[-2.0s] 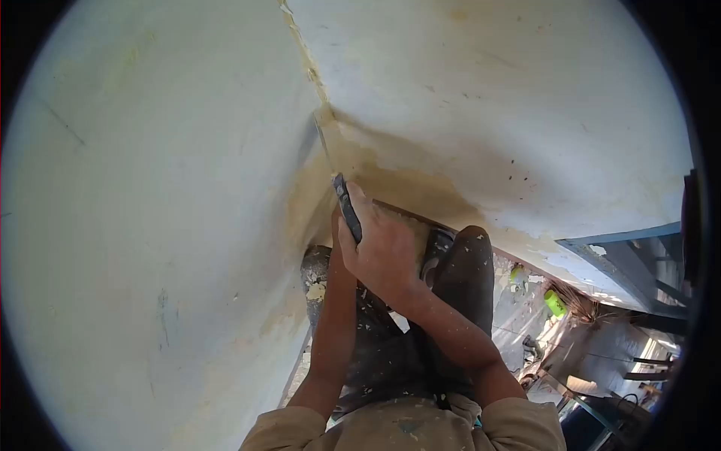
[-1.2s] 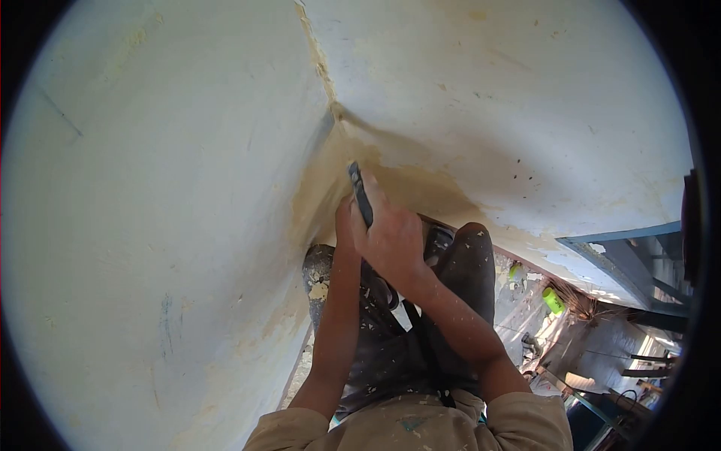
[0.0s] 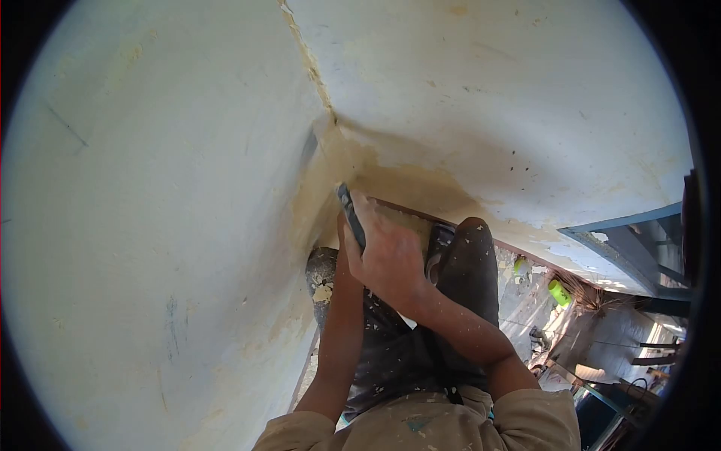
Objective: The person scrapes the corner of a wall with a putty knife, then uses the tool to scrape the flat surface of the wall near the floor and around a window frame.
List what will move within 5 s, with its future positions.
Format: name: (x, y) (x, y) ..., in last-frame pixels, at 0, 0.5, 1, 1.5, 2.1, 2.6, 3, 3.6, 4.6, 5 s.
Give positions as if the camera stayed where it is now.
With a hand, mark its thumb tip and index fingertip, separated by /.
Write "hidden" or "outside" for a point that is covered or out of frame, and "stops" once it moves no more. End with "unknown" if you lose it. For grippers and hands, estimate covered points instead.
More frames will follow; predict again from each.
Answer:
black-handled putty knife: (340, 186) (333, 206) (340, 183) (331, 189) (351, 170) (348, 163) (374, 146) (391, 83) (368, 165) outside
left hand: (353, 196)/(358, 192) (353, 199)/(358, 196) (353, 197)/(360, 192) (354, 200)/(360, 196) (354, 202)/(360, 197) (353, 196)/(359, 189) (351, 195)/(358, 190) (354, 196)/(360, 191) (362, 205)/(368, 202) (372, 214)/(374, 210)
right hand: (352, 216)/(364, 181) (346, 228)/(356, 194) (354, 212)/(363, 176) (350, 212)/(359, 175) (350, 220)/(363, 191) (351, 205)/(363, 175) (394, 182)/(402, 157) (410, 146)/(415, 88) (374, 196)/(377, 168) (403, 4)/outside

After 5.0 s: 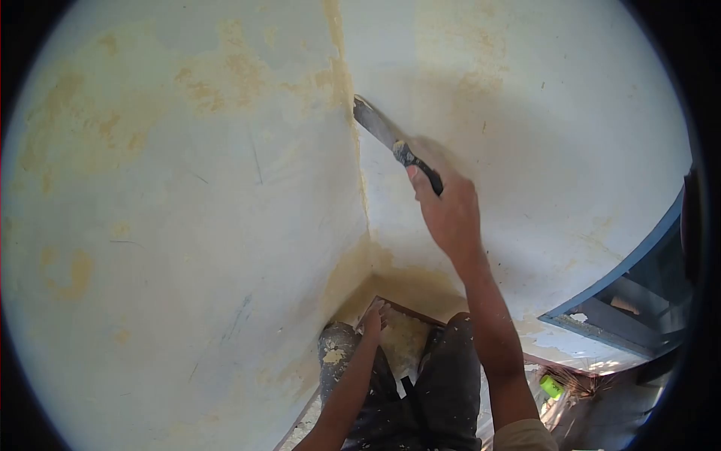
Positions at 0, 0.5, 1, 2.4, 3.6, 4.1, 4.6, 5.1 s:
black-handled putty knife: (400, 149) (398, 298) (353, 356) (327, 345) (331, 339) (352, 294) (319, 339) (349, 280)
left hand: (381, 303)/(383, 301) (391, 332)/(395, 328) (342, 335)/(358, 339) (325, 332)/(325, 331) (328, 328)/(328, 325) (350, 276)/(361, 277) (328, 339)/(325, 344) (361, 277)/(354, 285)
right hand: (416, 171)/(420, 152) (402, 308)/(409, 299) (349, 390)/(363, 362) (330, 392)/(341, 352) (335, 390)/(344, 349) (347, 340)/(364, 302) (385, 365)/(387, 346) (387, 360)/(389, 346)

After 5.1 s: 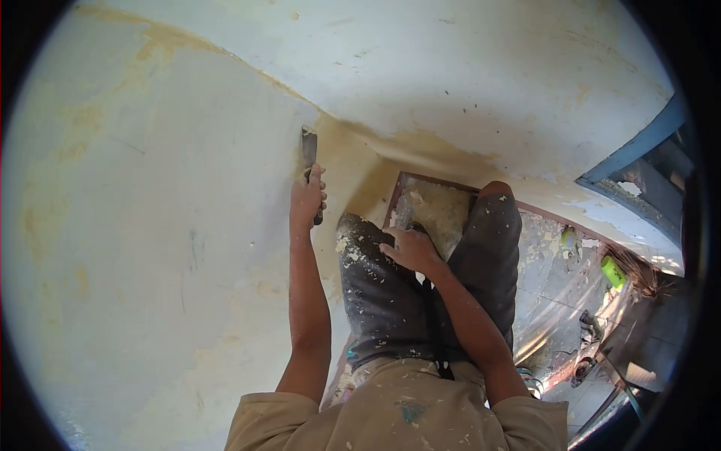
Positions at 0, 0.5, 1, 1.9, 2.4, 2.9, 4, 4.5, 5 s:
black-handled putty knife: (310, 173) (357, 242) (486, 176) (490, 171) (501, 179) (485, 175) (483, 175) (421, 159) (453, 166)
left hand: (317, 167)/(323, 175) (357, 243)/(365, 239) (371, 314)/(343, 297) (367, 305)/(344, 289) stops
right hand: (381, 248)/(387, 231) (364, 264)/(366, 246) (491, 197)/(495, 183) (497, 181)/(499, 174) (509, 187)/(511, 182) (492, 183)/(495, 180) (489, 186)/(494, 181) (427, 163)/(433, 162) (459, 173)/(465, 172)

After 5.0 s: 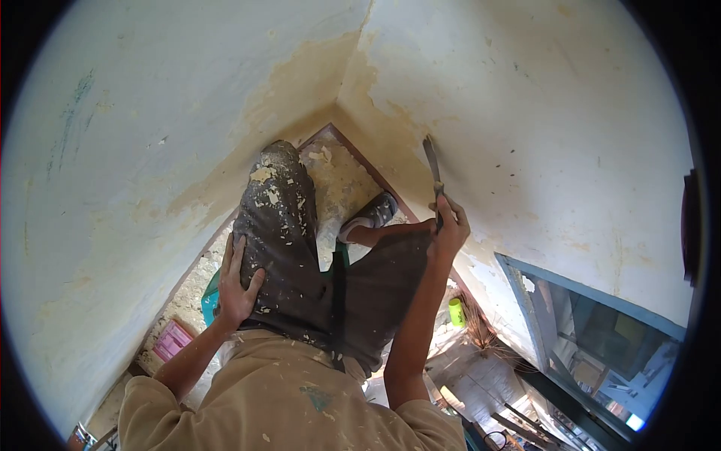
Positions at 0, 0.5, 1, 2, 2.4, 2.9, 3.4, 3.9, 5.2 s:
black-handled putty knife: (438, 185) (420, 165) (423, 158) (388, 139) (414, 165) (370, 122) (380, 134) (371, 110) (368, 104)
right hand: (442, 197)/(442, 196) (424, 177)/(424, 176) (429, 172)/(428, 173) (390, 146)/(393, 147) (407, 181)/(411, 174) (368, 135)/(373, 133) (373, 148)/(379, 150) (368, 125)/(376, 125) (365, 119)/(370, 121)

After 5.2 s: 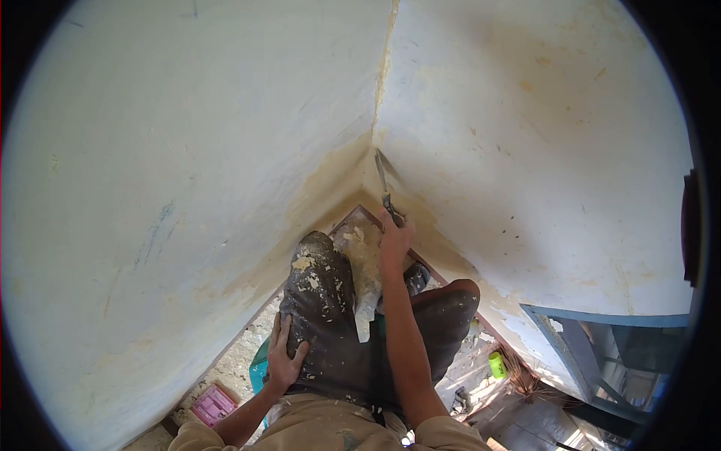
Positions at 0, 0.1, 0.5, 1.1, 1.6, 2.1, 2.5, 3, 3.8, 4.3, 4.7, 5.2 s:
black-handled putty knife: (385, 195) (382, 194) (390, 205) (382, 195) (389, 194) (391, 201) (400, 218) (379, 194) (382, 198) (406, 226) (385, 202) (406, 226)
right hand: (384, 210)/(389, 210) (383, 210)/(388, 210) (382, 211)/(386, 210) (379, 206)/(383, 205) (394, 205)/(395, 206) (393, 209)/(394, 212) (401, 227)/(400, 229) (380, 208)/(383, 209) (384, 207)/(386, 209) (404, 236)/(407, 238) (386, 212)/(389, 215) (408, 234)/(407, 238)

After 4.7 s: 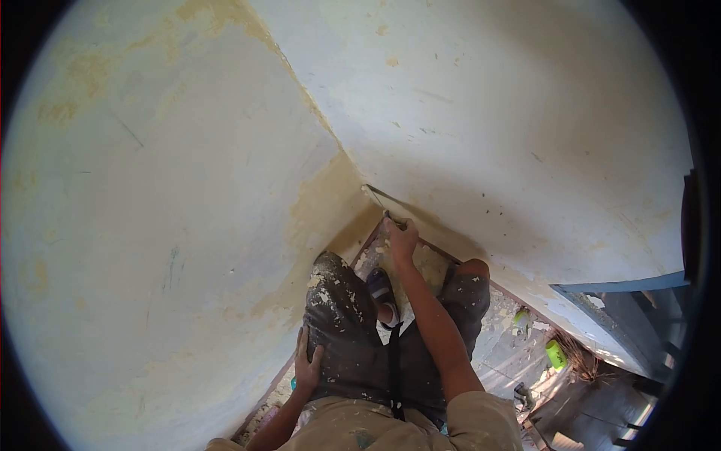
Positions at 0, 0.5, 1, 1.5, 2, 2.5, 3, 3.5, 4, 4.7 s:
black-handled putty knife: (384, 211) (405, 229) (386, 212) (384, 213) (401, 223) (451, 250) (445, 245) (447, 243) (421, 230) (438, 241)
right hand: (387, 220)/(392, 223) (407, 236)/(410, 241) (390, 217)/(394, 221) (389, 219)/(392, 224) (403, 232)/(407, 234) (454, 263)/(455, 260) (450, 256)/(449, 254) (453, 253)/(454, 254) (425, 236)/(427, 236) (443, 251)/(443, 249)

